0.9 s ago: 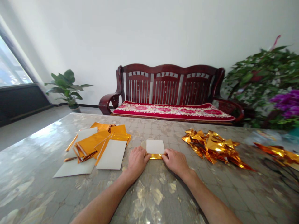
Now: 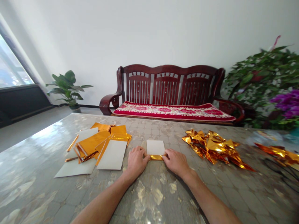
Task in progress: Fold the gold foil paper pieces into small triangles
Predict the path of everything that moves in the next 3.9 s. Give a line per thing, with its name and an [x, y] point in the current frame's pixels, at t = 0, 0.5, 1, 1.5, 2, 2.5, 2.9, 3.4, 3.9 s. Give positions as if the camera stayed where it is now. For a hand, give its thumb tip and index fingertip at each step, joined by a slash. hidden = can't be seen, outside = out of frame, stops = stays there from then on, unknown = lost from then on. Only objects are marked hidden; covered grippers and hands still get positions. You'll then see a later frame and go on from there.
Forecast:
left hand: [149, 155]/[146, 159] [148, 156]/[147, 153] [152, 162]/[156, 163] [151, 164]/[154, 164] [151, 168]/[153, 167] [156, 170]/[158, 168] [156, 168]/[162, 165] [154, 156]/[157, 154] [153, 157]/[153, 160]
right hand: [165, 155]/[166, 158] [165, 155]/[166, 157] [164, 155]/[160, 152] [162, 155]/[162, 148] [168, 150]/[167, 147] [165, 152]/[165, 149] [162, 152]/[162, 147] [159, 154]/[157, 153] [159, 157]/[159, 159]

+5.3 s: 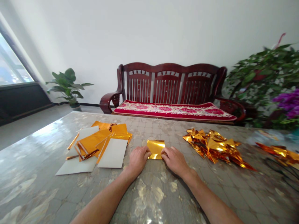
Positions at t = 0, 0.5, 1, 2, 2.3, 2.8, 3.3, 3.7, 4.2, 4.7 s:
gold foil paper sheet with white back: [156, 149] [156, 149] [156, 149] [156, 149] [157, 150] [154, 155] [155, 159] [157, 163] [158, 158] [156, 149]
left hand: [149, 152]/[149, 154] [150, 152]/[150, 152] [155, 160]/[155, 161] [153, 166]/[151, 155] [152, 164]/[150, 153] [151, 155]/[151, 149] [149, 158]/[147, 155] [151, 158]/[149, 157] [154, 153]/[155, 154] [152, 152]/[154, 154]
right hand: [163, 154]/[162, 155] [163, 155]/[162, 155] [163, 154]/[162, 154] [169, 157]/[165, 161] [168, 159]/[166, 163] [157, 162]/[153, 166] [157, 163]/[154, 167] [161, 159]/[156, 161] [165, 151]/[162, 151] [163, 154]/[161, 155]

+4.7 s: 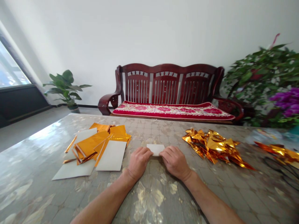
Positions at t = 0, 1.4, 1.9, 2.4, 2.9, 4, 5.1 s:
gold foil paper sheet with white back: [156, 151] [156, 153] [156, 153] [156, 153] [156, 152] [158, 153] [157, 158]
left hand: [151, 154]/[153, 156] [150, 155]/[146, 157] [151, 155]/[145, 157] [150, 155]/[145, 157] [151, 155]/[151, 152] [152, 162]/[153, 154] unknown
right hand: [162, 155]/[161, 156] [161, 155]/[162, 158] [162, 155]/[162, 157] [162, 156]/[162, 157] [159, 157]/[156, 157] [164, 165]/[161, 169] [163, 156]/[157, 156]

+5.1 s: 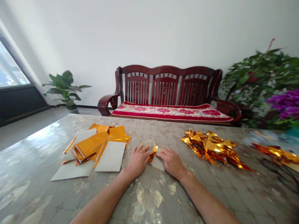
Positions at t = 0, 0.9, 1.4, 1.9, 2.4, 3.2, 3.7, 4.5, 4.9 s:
right hand: [162, 157]/[156, 156] [160, 159]/[158, 159] [164, 164]/[159, 159] [162, 161]/[160, 158] [162, 152]/[161, 155] stops

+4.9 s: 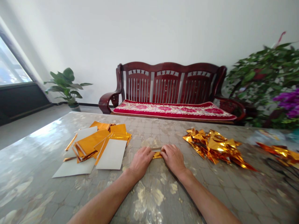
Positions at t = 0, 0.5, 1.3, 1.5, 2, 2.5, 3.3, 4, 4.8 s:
left hand: [153, 157]/[153, 158] [157, 166]/[159, 160] [155, 170]/[154, 168] [155, 168]/[155, 166] [147, 161]/[154, 159] [149, 159]/[154, 156] [144, 159]/[152, 151] [145, 158]/[152, 157] [146, 156]/[150, 157]
right hand: [162, 151]/[163, 153] [162, 151]/[163, 152] [166, 148]/[168, 144] [169, 147]/[170, 141] [158, 158]/[158, 160] [159, 154]/[159, 157] [159, 158]/[159, 159] [157, 155]/[157, 157] [158, 152]/[158, 155]

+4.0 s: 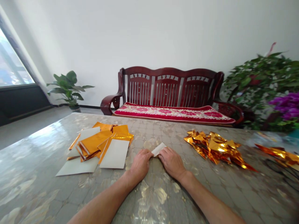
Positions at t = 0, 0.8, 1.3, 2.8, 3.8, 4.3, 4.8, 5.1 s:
left hand: [147, 158]/[155, 157] [148, 156]/[153, 157] [152, 155]/[152, 158] [152, 154]/[152, 154] [156, 161]/[158, 160] [155, 163]/[159, 161] stops
right hand: [160, 155]/[160, 157] [160, 152]/[161, 155] [160, 153]/[160, 155] [160, 153]/[160, 150] [162, 152]/[164, 154] [163, 152]/[164, 155] [163, 153]/[161, 152] [164, 153]/[165, 157]

